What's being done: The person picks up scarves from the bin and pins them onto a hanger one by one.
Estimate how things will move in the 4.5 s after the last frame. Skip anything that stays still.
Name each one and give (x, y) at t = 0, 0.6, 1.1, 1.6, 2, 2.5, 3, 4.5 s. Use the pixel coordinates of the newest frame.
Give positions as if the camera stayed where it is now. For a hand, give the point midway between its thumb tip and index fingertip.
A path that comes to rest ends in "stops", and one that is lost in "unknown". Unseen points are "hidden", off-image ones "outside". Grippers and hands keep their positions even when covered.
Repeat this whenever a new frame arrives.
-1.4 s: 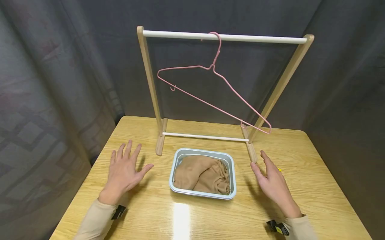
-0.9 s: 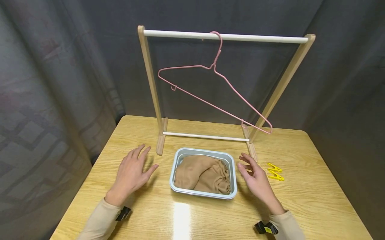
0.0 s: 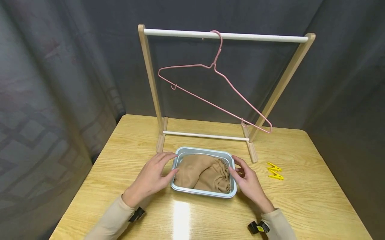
left hand: (179, 164) (195, 168) (198, 170) (192, 174) (194, 174) (197, 182) (188, 164) (203, 172)

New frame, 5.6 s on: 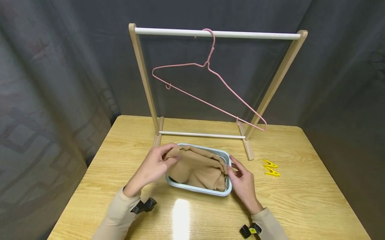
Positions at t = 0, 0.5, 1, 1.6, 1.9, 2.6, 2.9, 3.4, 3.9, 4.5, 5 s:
left hand: (182, 157) (173, 152) (170, 145) (183, 152) (186, 156) (185, 174) (180, 169) (175, 168) (170, 166) (178, 162) (194, 178)

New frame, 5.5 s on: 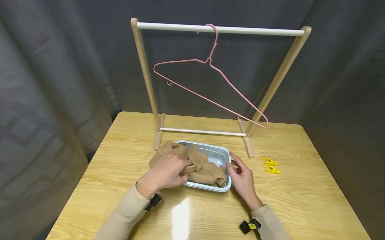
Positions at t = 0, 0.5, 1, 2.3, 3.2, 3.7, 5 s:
tan scarf: (194, 166) (191, 164) (191, 161) (197, 166) (195, 171) (198, 174) (198, 169)
left hand: (185, 176) (172, 166) (176, 163) (199, 169) (177, 159) (200, 173) (199, 185)

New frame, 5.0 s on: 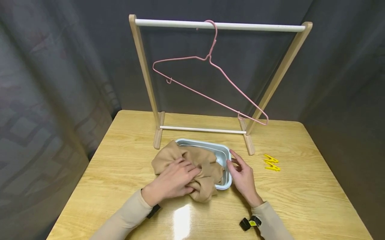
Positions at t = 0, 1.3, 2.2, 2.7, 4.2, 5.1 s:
tan scarf: (199, 167) (191, 168) (187, 161) (190, 163) stops
left hand: (199, 183) (181, 170) (172, 154) (178, 155) (179, 160) (178, 161)
right hand: (232, 158) (231, 157) (231, 157) (234, 156) (273, 120) (261, 104)

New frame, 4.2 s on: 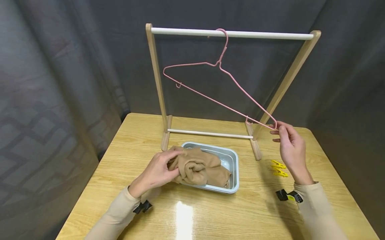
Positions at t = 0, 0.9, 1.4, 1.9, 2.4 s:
right hand: (281, 124) (270, 108) (258, 106) (258, 105) (261, 103)

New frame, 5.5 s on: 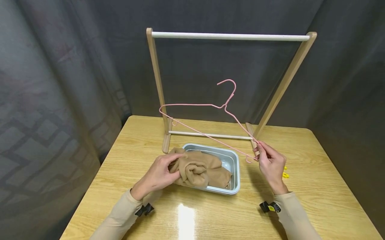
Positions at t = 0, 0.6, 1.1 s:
tan scarf: (199, 169) (200, 165) (200, 159)
pink wire hanger: (220, 124) (210, 135) (202, 139)
left hand: (186, 165) (187, 155) (192, 141)
right hand: (261, 145) (255, 153) (252, 158)

